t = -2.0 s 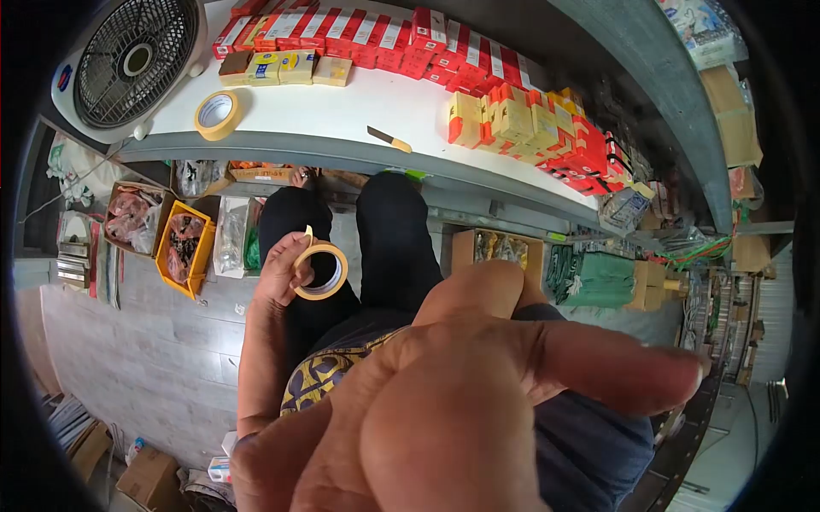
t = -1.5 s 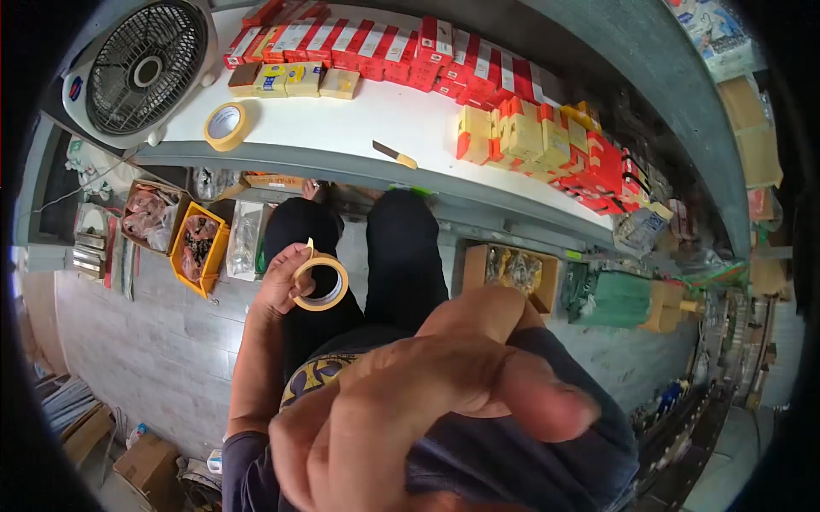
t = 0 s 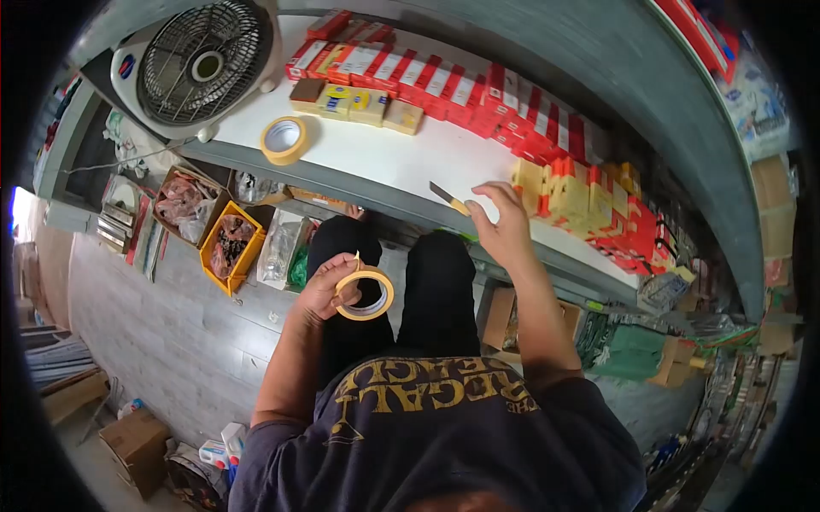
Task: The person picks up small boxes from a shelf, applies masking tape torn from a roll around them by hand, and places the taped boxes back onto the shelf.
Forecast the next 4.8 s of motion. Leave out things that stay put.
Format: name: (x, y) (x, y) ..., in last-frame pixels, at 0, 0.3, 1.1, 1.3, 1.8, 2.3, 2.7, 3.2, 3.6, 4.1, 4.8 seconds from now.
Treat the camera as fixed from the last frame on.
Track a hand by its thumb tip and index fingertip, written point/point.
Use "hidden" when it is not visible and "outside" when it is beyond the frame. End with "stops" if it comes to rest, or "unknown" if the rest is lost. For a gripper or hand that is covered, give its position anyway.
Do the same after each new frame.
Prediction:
thin masking tape roll: (364, 293) (346, 274) (328, 246) (268, 178) (224, 187) (235, 180) (239, 178) (255, 169) (278, 163) (264, 157) (246, 163)
wide masking tape roll: (284, 140) (284, 140) (284, 140) (284, 140) (284, 140) (284, 141) (287, 139) (420, 127) (595, 160) (574, 171) (569, 167)
blade with taped handle: (450, 198) (443, 195) (476, 192) stops
left hand: (352, 259)/(359, 264) (334, 241)/(341, 246) (308, 214)/(314, 218) (232, 169)/(229, 167) (191, 193)/(191, 193) (197, 183)/(201, 187) (203, 174)/(209, 182) (217, 166)/(219, 161) (243, 153)/(247, 147) (234, 153)/(240, 146) (215, 164)/(222, 156)
right hand: (474, 204)/(481, 193) (453, 202)/(458, 194) (391, 174)/(395, 168) (359, 166)/(362, 161) (291, 145)/(295, 126) (286, 167)/(290, 155) (290, 168)/(296, 157) (417, 159)/(426, 142) (586, 181)/(593, 174) (532, 135)/(543, 119) (296, 108)/(291, 77)

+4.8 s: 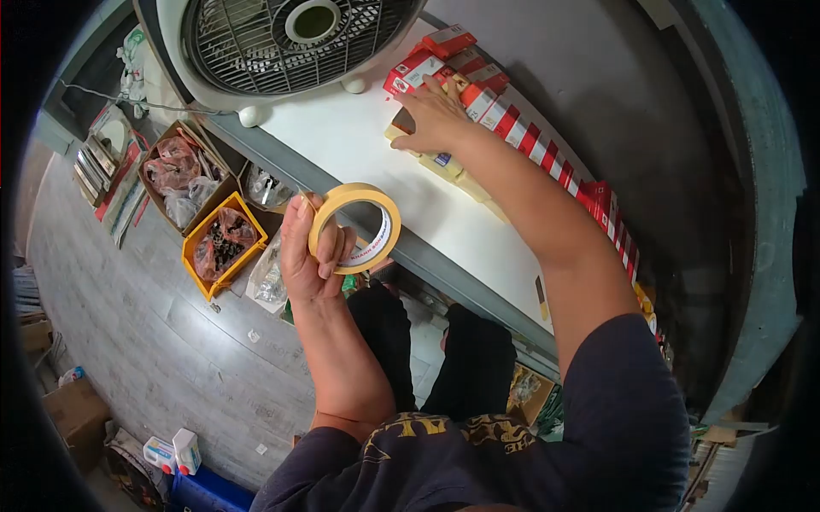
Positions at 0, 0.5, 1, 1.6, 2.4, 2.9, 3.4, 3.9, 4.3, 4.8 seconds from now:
thin masking tape roll: (355, 229) (356, 230) (377, 232) (387, 233) (396, 235) (403, 236) stops
blade with taped handle: (542, 298) (542, 298) (542, 296) (520, 280) (457, 235) stops
plain pale yellow box: (506, 201) (506, 201) (506, 201) (506, 201) (501, 194) (498, 192) (499, 197) (499, 202) (504, 215) (549, 282)
left hand: (293, 205)/(313, 199) (301, 204)/(325, 201) (318, 202)/(343, 197) (330, 202)/(357, 196) (343, 203)/(366, 198) (353, 203)/(374, 198) (355, 202)/(376, 198) (360, 203)/(383, 201) unknown
right hand: (400, 142)/(404, 95) (391, 193)/(407, 149) (546, 307)/(556, 296) (528, 290)/(530, 288) (486, 208)/(513, 183) (484, 211)/(513, 187) (483, 214)/(515, 191) (488, 219)/(517, 198) (494, 228)/(519, 200) (538, 295)/(555, 263)

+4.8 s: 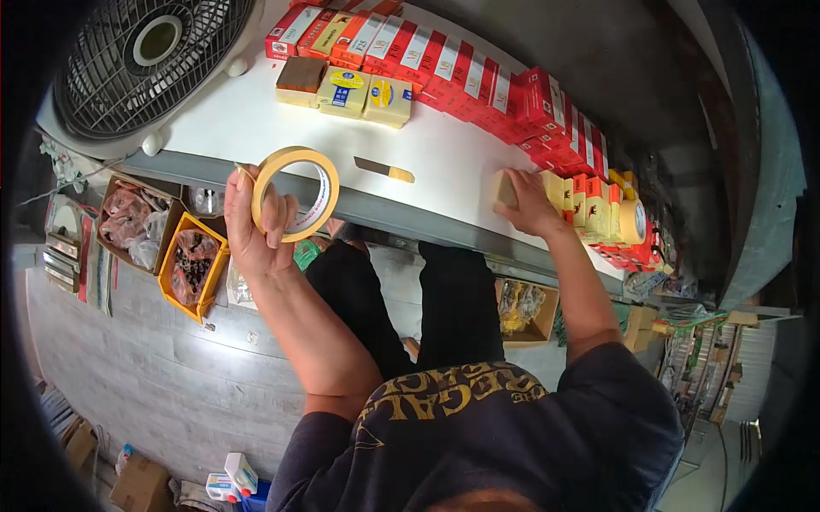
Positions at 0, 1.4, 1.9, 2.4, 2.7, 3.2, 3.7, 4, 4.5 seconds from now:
thin masking tape roll: (296, 195) (291, 196) (293, 195) (298, 194) (298, 193) (308, 192) (318, 189) (326, 189) (331, 190)
yellow box with oval logo: (388, 101) (379, 101) (376, 102) (380, 109) (392, 118) (468, 164) (514, 176) (522, 188) (522, 192)
left hand: (237, 180)/(254, 168) (236, 180)/(254, 172) (240, 178)/(257, 170) (245, 176)/(263, 167) (244, 175)/(260, 166) (251, 172)/(269, 162) (263, 165)/(282, 155) (272, 163)/(292, 152) (279, 161)/(299, 154)
right hand: (498, 207)/(507, 167) (372, 126)/(390, 81) (372, 130)/(390, 89) (376, 133)/(394, 91) (388, 142)/(407, 101) (465, 190)/(478, 147) (502, 203)/(516, 162) (514, 211)/(528, 175) (521, 216)/(531, 170)

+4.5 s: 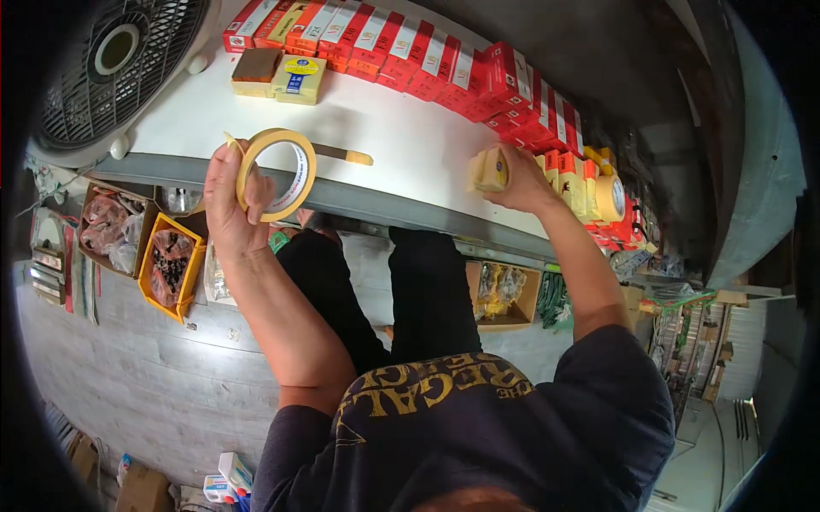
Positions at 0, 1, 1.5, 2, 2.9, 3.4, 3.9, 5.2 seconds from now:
thin masking tape roll: (277, 175) (242, 180) (239, 181) (237, 183) (223, 188) (219, 189) (216, 190) (247, 180)
yellow box with blue label: (299, 79) (297, 78) (298, 81) (392, 116) (450, 171) stops
brown-topped box: (256, 70) (256, 70) (256, 70) (256, 70) (256, 70) (249, 76) (252, 82) (382, 126)
left hand: (225, 152)/(244, 142) (194, 165)/(209, 155) (193, 166)/(209, 156) (190, 168)/(207, 159) (182, 172)/(196, 165) (179, 174)/(194, 167) (177, 175)/(192, 167) (203, 161)/(221, 151)
right hand: (489, 194)/(497, 146) (293, 105)/(315, 60) (295, 104)/(312, 69) (389, 140)/(404, 106) (251, 95)/(265, 34) (249, 96)/(244, 41) (260, 93)/(258, 56) (377, 156)/(391, 105)

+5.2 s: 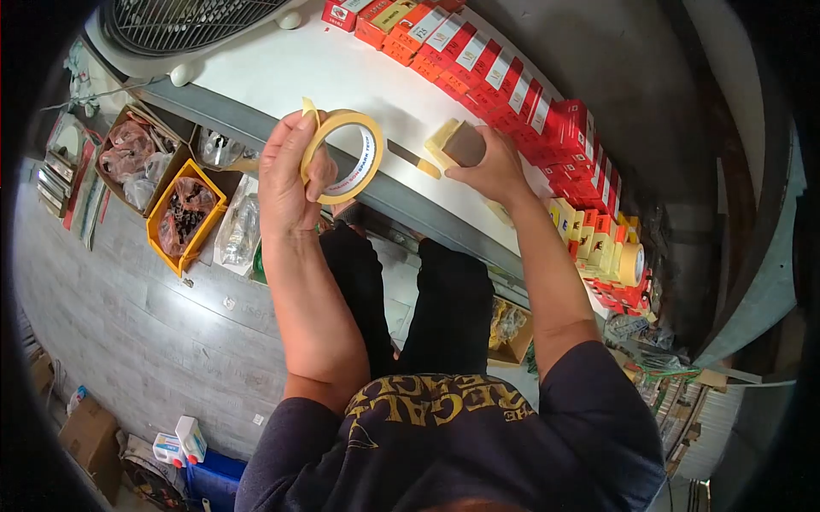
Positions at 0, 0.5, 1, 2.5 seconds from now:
thin masking tape roll: (342, 156) (375, 181) (364, 355) (391, 387)
brown-topped box: (460, 146) (463, 262) (464, 348) (415, 348)
left hand: (300, 118)/(323, 116) (336, 132)/(355, 130) (356, 327)/(360, 322) (399, 378)/(396, 379)
right hand: (452, 173)/(475, 128) (468, 284)/(468, 229) (471, 363)/(468, 331) (441, 349)/(411, 331)

